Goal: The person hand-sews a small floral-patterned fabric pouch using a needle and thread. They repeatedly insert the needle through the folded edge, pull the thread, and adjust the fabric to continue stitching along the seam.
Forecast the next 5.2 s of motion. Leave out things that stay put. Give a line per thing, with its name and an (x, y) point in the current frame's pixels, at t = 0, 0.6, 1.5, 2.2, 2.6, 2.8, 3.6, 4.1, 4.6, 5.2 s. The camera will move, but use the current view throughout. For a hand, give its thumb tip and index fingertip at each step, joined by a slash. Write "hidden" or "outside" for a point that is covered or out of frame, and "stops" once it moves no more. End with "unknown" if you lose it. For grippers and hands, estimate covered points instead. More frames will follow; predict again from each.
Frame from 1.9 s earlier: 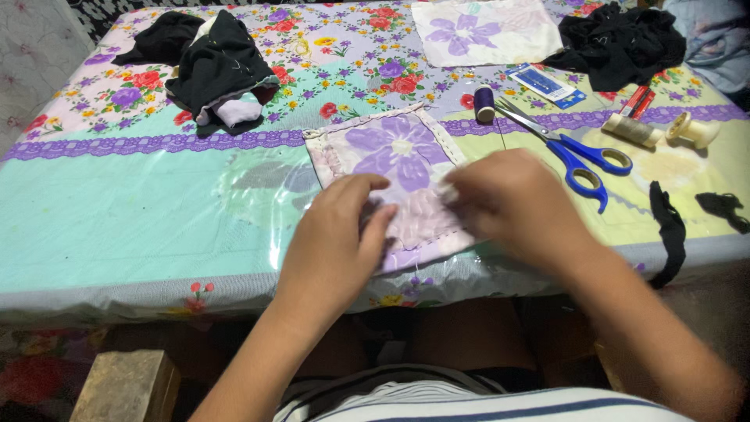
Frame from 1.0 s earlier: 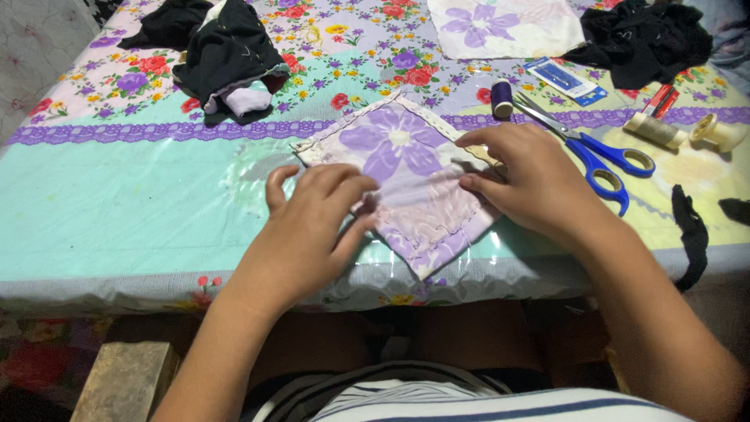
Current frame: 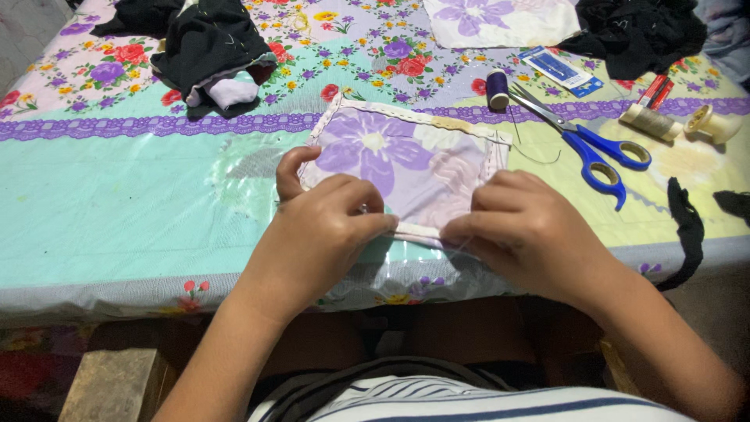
floral fabric pouch with stitched edges: (398, 176) (390, 180) (390, 176) (385, 174) (384, 178) (386, 179) (392, 180) (390, 160) (391, 167) (389, 169)
left hand: (374, 226)/(392, 228) (382, 253)/(406, 236) (407, 228)/(401, 227) (431, 226)/(434, 208) (432, 221)/(423, 213) (434, 218)/(429, 206) (312, 253)/(314, 235) (305, 201)/(301, 194) (300, 213)/(281, 208) (362, 226)/(365, 220)
right hand: (459, 248)/(453, 236) (479, 232)/(469, 217) (462, 228)/(467, 216) (458, 221)/(465, 208) (459, 212)/(460, 208) (464, 224)/(469, 213) (493, 247)/(484, 218) (484, 187)/(492, 192) (485, 197)/(506, 207) (492, 175)/(489, 159)

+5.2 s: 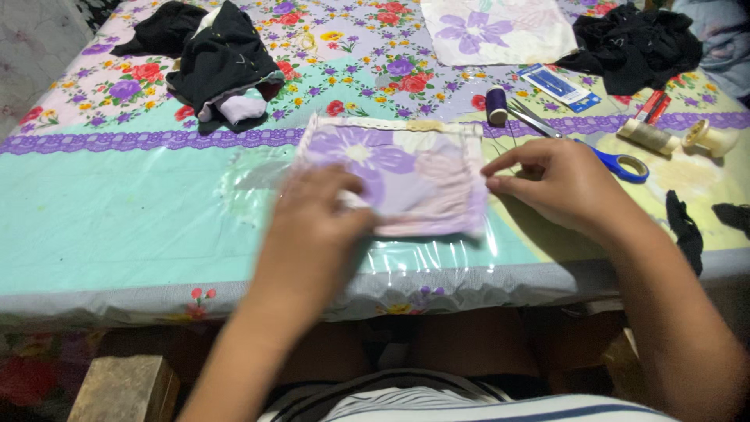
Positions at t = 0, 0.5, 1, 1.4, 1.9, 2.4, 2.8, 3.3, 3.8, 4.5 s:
floral fabric pouch with stitched edges: (393, 176) (343, 173) (333, 160) (383, 148) (387, 173) (378, 194) (386, 192) (393, 193) (378, 199) (379, 195)
sewing needle with dark thread: hidden hidden hidden hidden hidden (398, 149) (406, 160) (415, 176) (426, 194) (435, 186)
left hand: (367, 229)/(370, 223) (385, 266)/(376, 245) (353, 198)/(348, 193) outside (409, 175)/(388, 132) (404, 224)/(315, 149) (272, 182)/(250, 156) (335, 175)/(331, 167) (310, 165)/(312, 170) (372, 210)/(348, 155)
right hand: (492, 182)/(489, 168) (456, 152)/(455, 142) (447, 184)/(437, 165) (506, 85)/(503, 102) (509, 92)/(484, 87) (405, 138)/(392, 119) (495, 94)/(486, 106) (500, 119)/(490, 134) (438, 202)/(428, 175) (433, 203)/(447, 170)

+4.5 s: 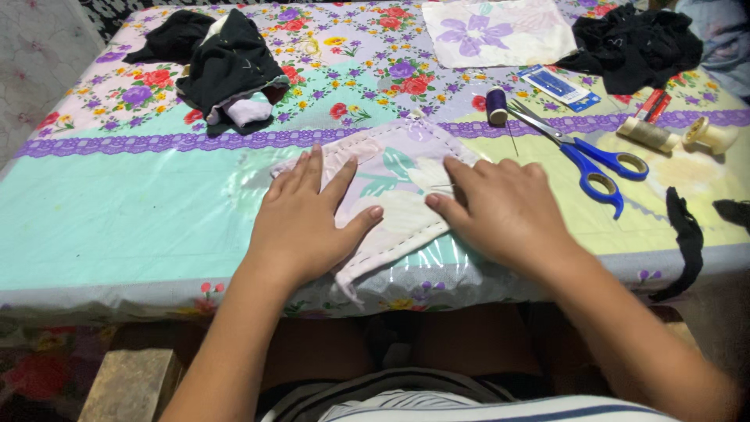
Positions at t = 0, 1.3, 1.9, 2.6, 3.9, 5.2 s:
floral fabric pouch with stitched edges: (384, 197) (393, 233) (412, 255) (425, 273) (429, 269) (435, 271)
sewing needle with dark thread: (439, 188) hidden hidden (459, 158) (463, 168) (467, 172)
left hand: (376, 210)/(354, 157) (385, 239)/(332, 196) (427, 163)/(426, 149) (436, 164)/(439, 149) (446, 176)/(456, 133) (445, 178)/(456, 133)
right hand: (436, 204)/(451, 172) (438, 198)/(436, 170) (477, 143)/(468, 151) (472, 166)/(461, 160) (474, 172)/(462, 170) (481, 177)/(468, 174)

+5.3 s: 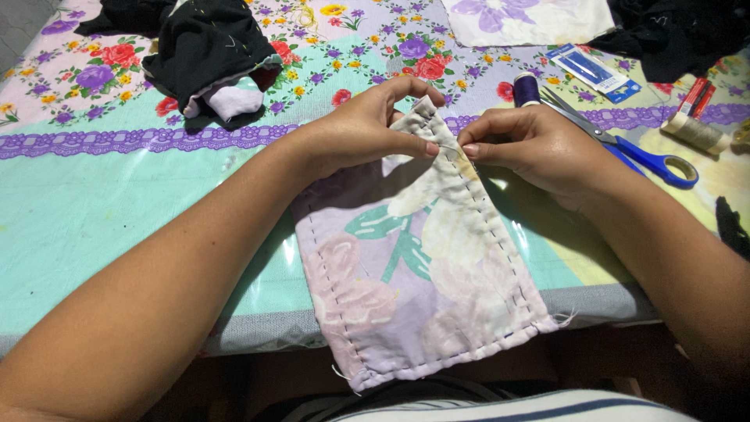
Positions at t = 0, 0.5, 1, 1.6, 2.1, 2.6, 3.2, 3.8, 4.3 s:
floral fabric pouch with stitched edges: (418, 256) (420, 256) (420, 255) (425, 251) (432, 246) (436, 234) (436, 225) (431, 222) (431, 230)
sewing needle with dark thread: (454, 149) (454, 148) (456, 147) (461, 139) hidden hidden (567, 167) (508, 149) (459, 134)
left hand: (433, 159)/(443, 102) (437, 161)/(445, 106) (438, 160)/(445, 107) (444, 147)/(434, 104) (444, 141)/(431, 96) (440, 140)/(422, 88) (432, 136)/(415, 86) (431, 136)/(420, 78) (439, 139)/(431, 77)
right hand: (470, 154)/(455, 151) (469, 156)/(457, 152) (468, 156)/(454, 152) (468, 146)/(457, 145) (469, 120)/(457, 102) (498, 109)/(499, 108) (575, 174)/(583, 193) (523, 113)/(511, 115) (472, 137)/(470, 134)

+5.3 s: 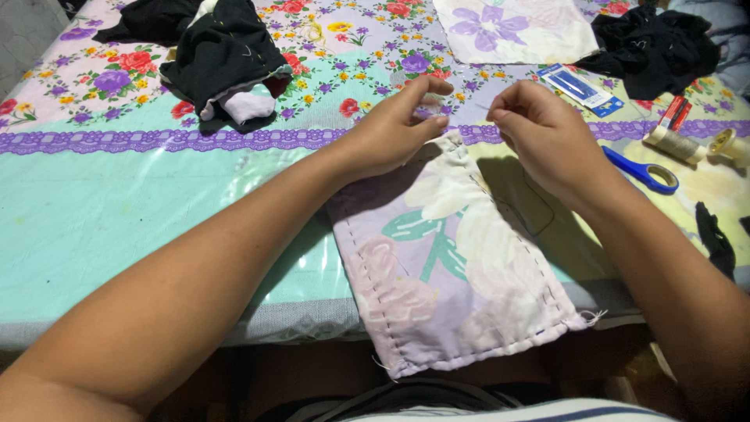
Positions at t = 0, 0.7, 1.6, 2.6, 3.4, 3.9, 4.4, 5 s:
floral fabric pouch with stitched edges: (448, 260) (448, 260) (432, 257) (432, 259) (433, 253) (439, 252) (430, 257) (436, 260)
sewing needle with dark thread: (483, 109) (478, 121) hidden hidden hidden hidden (433, 179) (453, 180)
left hand: (445, 124)/(450, 96) (439, 146)/(433, 106) (390, 149)/(384, 143) (387, 158)/(378, 146) (379, 177)/(359, 148) (411, 179)/(403, 143) (407, 179)/(408, 132) (418, 190)/(425, 124)
right hand: (490, 115)/(488, 118) (495, 129)/(493, 123) (552, 116)/(546, 107) (536, 156)/(549, 149) (551, 151)/(554, 146) (492, 142)/(483, 137) (461, 177)/(454, 171) (481, 161)/(471, 161)

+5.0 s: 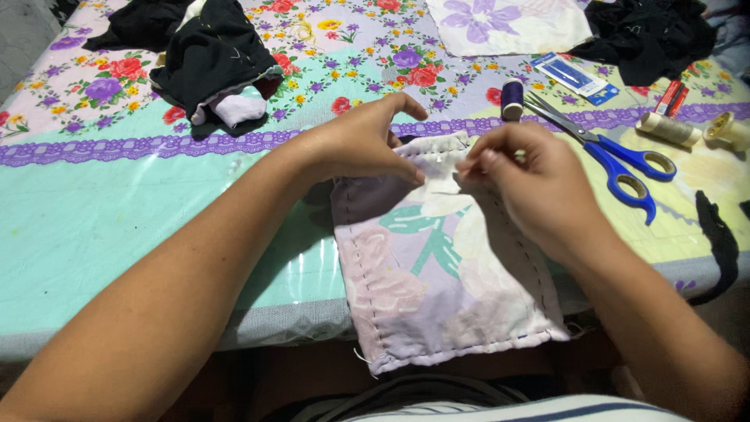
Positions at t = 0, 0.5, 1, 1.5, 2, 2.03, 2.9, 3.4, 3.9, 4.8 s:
floral fabric pouch with stitched edges: (439, 256) (435, 256) (438, 257) (437, 253) (439, 253) (439, 254) (448, 249) (448, 254) (443, 251) (448, 241)
sewing needle with dark thread: (455, 173) (440, 182) (438, 185) (440, 179) (447, 174) (447, 175) (440, 176) (427, 180) (430, 169) (444, 155)
left hand: (418, 185)/(424, 116) (413, 189)/(422, 128) (422, 192)/(430, 122) (411, 184)/(428, 113) (414, 182)/(427, 128) (414, 182)/(426, 128) (408, 183)/(418, 115) (407, 187)/(422, 118) (395, 181)/(405, 120) (411, 167)/(432, 104)
right hand: (484, 152)/(472, 153) (476, 178)/(464, 177) (458, 188)/(453, 180) (456, 179)/(449, 181) (461, 171)/(452, 174) (461, 171)/(452, 174) (463, 174)/(456, 174) (468, 181)/(450, 168) (442, 180)/(436, 171) (454, 149)/(441, 146)

